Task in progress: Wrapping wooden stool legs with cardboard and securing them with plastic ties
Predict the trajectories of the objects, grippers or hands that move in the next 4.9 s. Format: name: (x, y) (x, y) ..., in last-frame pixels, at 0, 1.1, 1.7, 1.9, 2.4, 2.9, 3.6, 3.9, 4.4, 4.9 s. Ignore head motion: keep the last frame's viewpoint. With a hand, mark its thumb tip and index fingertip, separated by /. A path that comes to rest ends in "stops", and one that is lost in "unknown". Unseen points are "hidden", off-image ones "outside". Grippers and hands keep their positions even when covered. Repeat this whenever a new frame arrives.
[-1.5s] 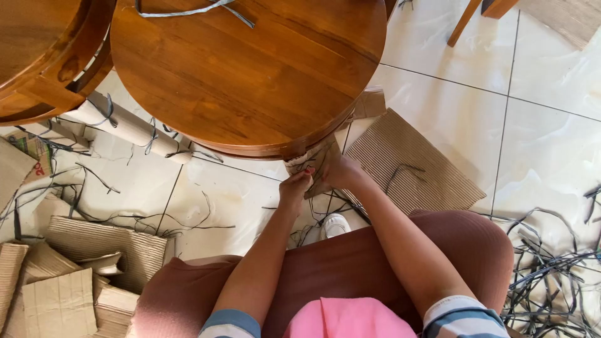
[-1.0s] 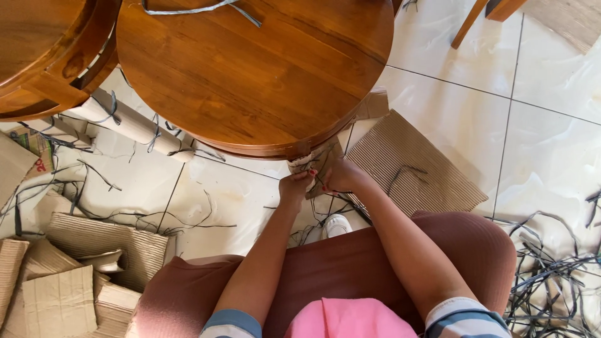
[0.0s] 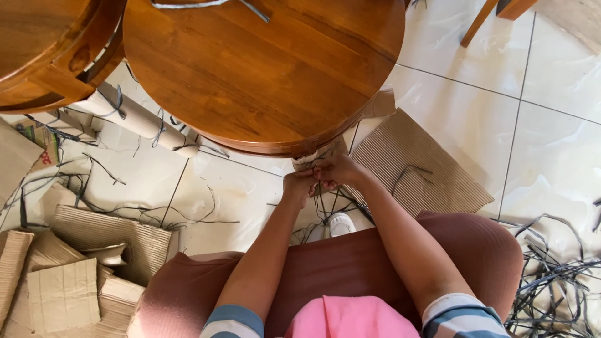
dark plastic tie: (317, 178) (317, 178) (319, 176) (318, 174) (317, 169) (323, 175) (331, 199) (331, 198) (341, 167) (345, 127)
left hand: (320, 176)/(316, 174) (318, 174)/(312, 181) (316, 174)/(314, 177) (318, 169)/(314, 176) (308, 178)/(293, 180) (316, 206)/(309, 197) (325, 232)/(321, 229) (326, 237)/(323, 236) (324, 205)/(329, 202) (280, 198)/(278, 180)
right hand: (321, 176)/(325, 164) (323, 171)/(328, 159) (324, 175)/(324, 169) (324, 176)/(323, 170) (330, 164)/(328, 159) (340, 159)/(346, 147) (354, 200)/(353, 195) (344, 194)/(345, 195) (363, 150)/(369, 145) (356, 135)/(356, 130)

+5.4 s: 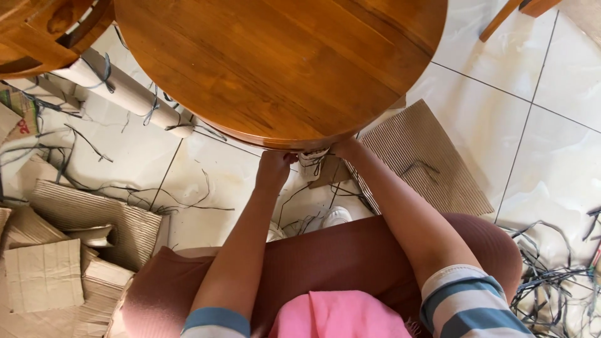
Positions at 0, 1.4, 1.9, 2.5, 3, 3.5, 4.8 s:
dark plastic tie: (312, 156) (305, 168) (305, 172) (306, 185) (307, 187) (303, 178) (308, 172)
left hand: (291, 153)/(294, 157) (305, 175)/(306, 173) (308, 182)/(309, 181) (310, 199)/(312, 196) (299, 181)/(296, 184) (301, 179)/(299, 183) (289, 177)/(292, 178)
right hand: (337, 120)/(337, 118) (307, 177)/(310, 169) (317, 171)/(315, 164) (310, 177)/(310, 173) (305, 184)/(306, 181) (306, 177)/(305, 178) (323, 170)/(320, 168)

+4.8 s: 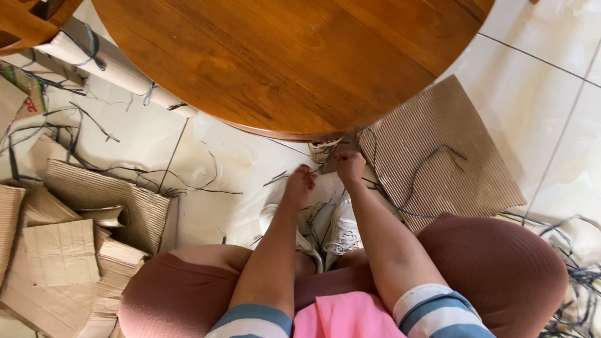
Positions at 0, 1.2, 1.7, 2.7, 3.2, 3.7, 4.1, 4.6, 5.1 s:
dark plastic tie: (323, 162) (330, 171) (328, 175) (325, 170) stops
left hand: (303, 168)/(306, 169) (327, 166)/(319, 168) (332, 175)/(322, 170) (325, 168)/(317, 172) (324, 169)/(319, 176) (322, 176)/(318, 182) (319, 170)/(318, 177) (316, 169)/(316, 172) (321, 172)/(319, 179)
right hand: (339, 160)/(336, 158) (329, 177)/(334, 174) (332, 171)/(331, 167) (329, 167)/(328, 168) (330, 170)/(328, 165) (329, 175)/(325, 168) (328, 175)/(326, 169) (327, 169)/(328, 170) (330, 168)/(329, 166)

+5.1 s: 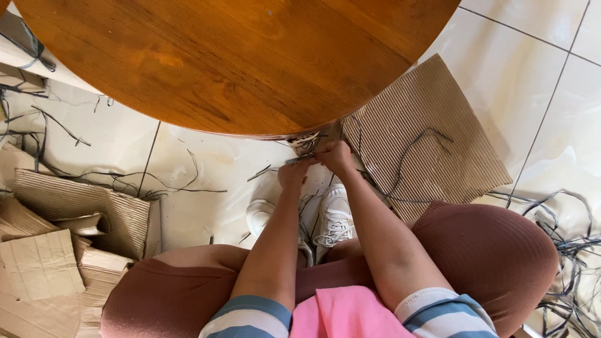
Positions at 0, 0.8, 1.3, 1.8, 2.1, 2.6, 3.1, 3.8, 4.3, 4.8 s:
round-seat wooden chair: (237, 45) (237, 45) (237, 45) (237, 45) (237, 45) (237, 45) (237, 45) (237, 45) (237, 45) outside
grey plastic tie strand: (412, 142) (412, 142) (412, 142) (412, 142) (412, 142) (412, 142) (412, 142) (412, 142) (401, 147) (384, 123)
left hand: (308, 161)/(307, 168) (311, 159)/(310, 164) (309, 160)/(309, 162) (309, 160)/(308, 160) (301, 162)/(304, 160) (293, 159)/(292, 156) (258, 174)/(247, 174) (221, 219)/(218, 203) (221, 217)/(219, 201) (209, 164)/(214, 165)
right hand: (318, 155)/(317, 154) (318, 155)/(315, 149) (319, 157)/(323, 147) (317, 158)/(316, 147) (325, 153)/(323, 146) (351, 109)/(354, 108) (515, 113)/(506, 96) (403, 199)/(403, 194) (385, 187)/(384, 185) (409, 150)/(403, 149)

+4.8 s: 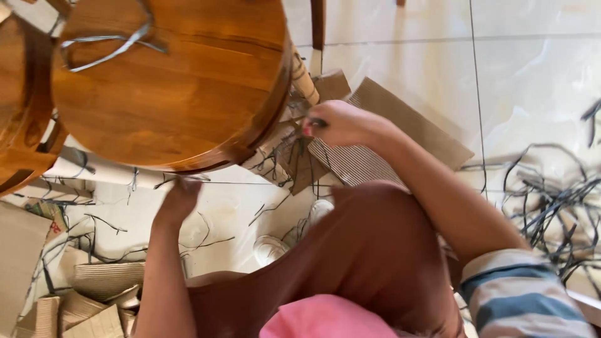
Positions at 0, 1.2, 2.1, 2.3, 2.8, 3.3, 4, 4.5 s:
round-seat wooden chair: (171, 75) (228, 52) (210, 89) (218, 90) (224, 82) (225, 67) (247, 57) (255, 64)
grey plastic tie strand: (308, 127) (352, 77) (346, 63) (347, 59) (352, 64) (345, 85) (333, 117) (338, 124)
left hand: (198, 188)/(206, 193) (235, 169)/(231, 161) (239, 199)/(220, 182) (246, 199)/(228, 184) (259, 192)/(247, 183) (205, 189)/(205, 166) (250, 177)/(241, 167) (265, 182)/(256, 174)
right hand: (318, 135)/(316, 136) (321, 75)/(329, 102) (322, 76)/(323, 90) (322, 77)/(322, 90) (320, 82)/(322, 97) (266, 162)/(274, 170) (305, 128)/(301, 134) (315, 132)/(310, 141)

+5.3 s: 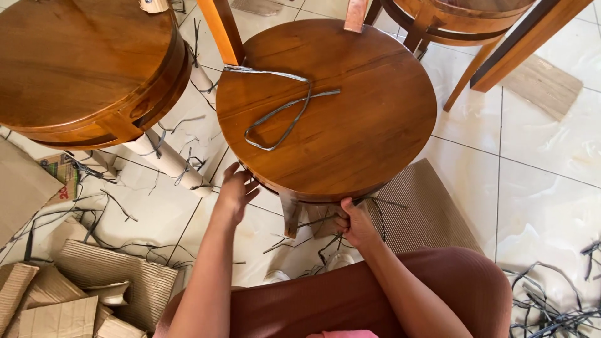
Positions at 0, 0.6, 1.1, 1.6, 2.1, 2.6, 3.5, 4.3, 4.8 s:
round-seat wooden chair: (326, 109) (329, 105) (335, 104) (355, 102) stops
grey plastic tie strand: (374, 204) (381, 187) (300, 228) (176, 291) (149, 317) (179, 315) (176, 331) (169, 330) (174, 264)
small rolled cardboard piece: (110, 294) (110, 294) (110, 294) (110, 294) (110, 294) (110, 294) (110, 294) (122, 305) (162, 282)
corrugated cardboard sheet: (122, 276) (122, 276) (122, 276) (122, 276) (122, 276) (122, 276) (151, 296) (178, 288) (178, 288)
left hand: (247, 172)/(236, 165) (270, 178)/(274, 170) (250, 271)/(240, 248) (198, 259)/(197, 262) (222, 308)/(220, 301) (177, 309)/(180, 306) (197, 303)/(211, 301) (191, 304)/(162, 305) (200, 296)/(179, 270)
right hand: (350, 193)/(350, 209) (374, 186)/(359, 189) (339, 214)/(336, 216) (187, 293)/(184, 294) (161, 321)/(177, 296) (192, 314)/(191, 308) (190, 331)/(190, 326) (188, 331)/(183, 325) (192, 288)/(156, 251)

